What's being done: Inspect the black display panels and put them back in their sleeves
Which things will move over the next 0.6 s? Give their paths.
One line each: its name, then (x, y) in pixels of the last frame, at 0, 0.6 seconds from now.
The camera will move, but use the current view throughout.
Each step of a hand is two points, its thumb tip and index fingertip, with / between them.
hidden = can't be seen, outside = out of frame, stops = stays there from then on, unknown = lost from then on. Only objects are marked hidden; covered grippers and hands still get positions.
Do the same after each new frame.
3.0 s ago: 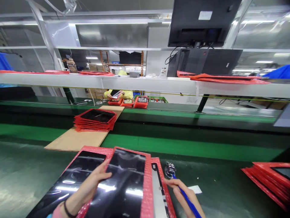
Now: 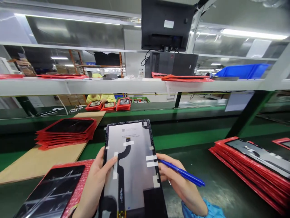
blue pen: (182, 173) (168, 175)
black display panel: (131, 171) (128, 164)
right hand: (161, 165)/(157, 155) (146, 180)/(144, 161)

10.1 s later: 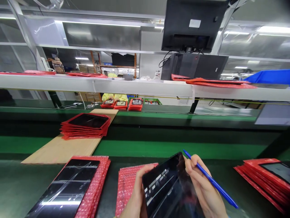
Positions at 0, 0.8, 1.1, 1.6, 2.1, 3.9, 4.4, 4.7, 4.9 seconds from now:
blue pen: (211, 180) (206, 174) (206, 173) (196, 168) (189, 178) hidden hidden hidden outside
black display panel: (171, 191) (166, 191) (164, 192) (170, 194) (171, 210) (102, 209) outside (83, 181) (83, 181)
red bubble-wrap sleeve: (128, 188) (128, 188) (128, 188) (128, 188) (128, 188) (133, 198) (85, 206) (98, 162) (98, 162)
black display panel: hidden hidden hidden hidden hidden (147, 210) (147, 210) (144, 213) (143, 214)
right hand: (187, 166)/(195, 167) (186, 160)/(192, 160) (184, 158)/(189, 160) (177, 163)/(184, 152) (175, 166)/(178, 158) unknown

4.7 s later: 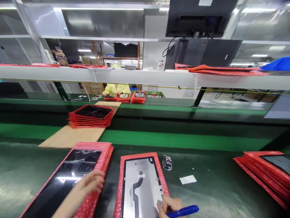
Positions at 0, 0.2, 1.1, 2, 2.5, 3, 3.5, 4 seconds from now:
blue pen: hidden (179, 214) (189, 200) (207, 180) (194, 185) (192, 184) (183, 184) (195, 185)
black display panel: (142, 189) (142, 191) (147, 188) (148, 157) (145, 156) (143, 155) stops
left hand: (101, 178)/(101, 176) (118, 197)/(120, 191) (136, 190)/(137, 168) (135, 141)/(127, 127) (134, 146)/(122, 132) (132, 145)/(125, 133) (133, 145)/(123, 133) (133, 145)/(123, 132)

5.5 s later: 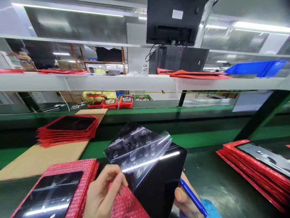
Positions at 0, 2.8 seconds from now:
blue pen: (193, 196) (184, 195)
black display panel: (150, 170) (126, 173)
left hand: (123, 171)/(124, 180) (96, 160)/(96, 164)
right hand: (177, 192)/(159, 157) (156, 179)/(159, 190)

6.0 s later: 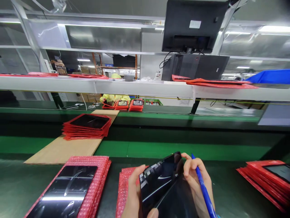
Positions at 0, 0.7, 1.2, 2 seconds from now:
blue pen: (204, 188) (207, 174) (204, 174) (198, 185)
black display panel: (167, 189) (166, 192) (163, 193) (159, 199)
right hand: (184, 168)/(192, 170) (189, 165)/(193, 161) (183, 162)/(187, 156) (180, 165)/(181, 158)

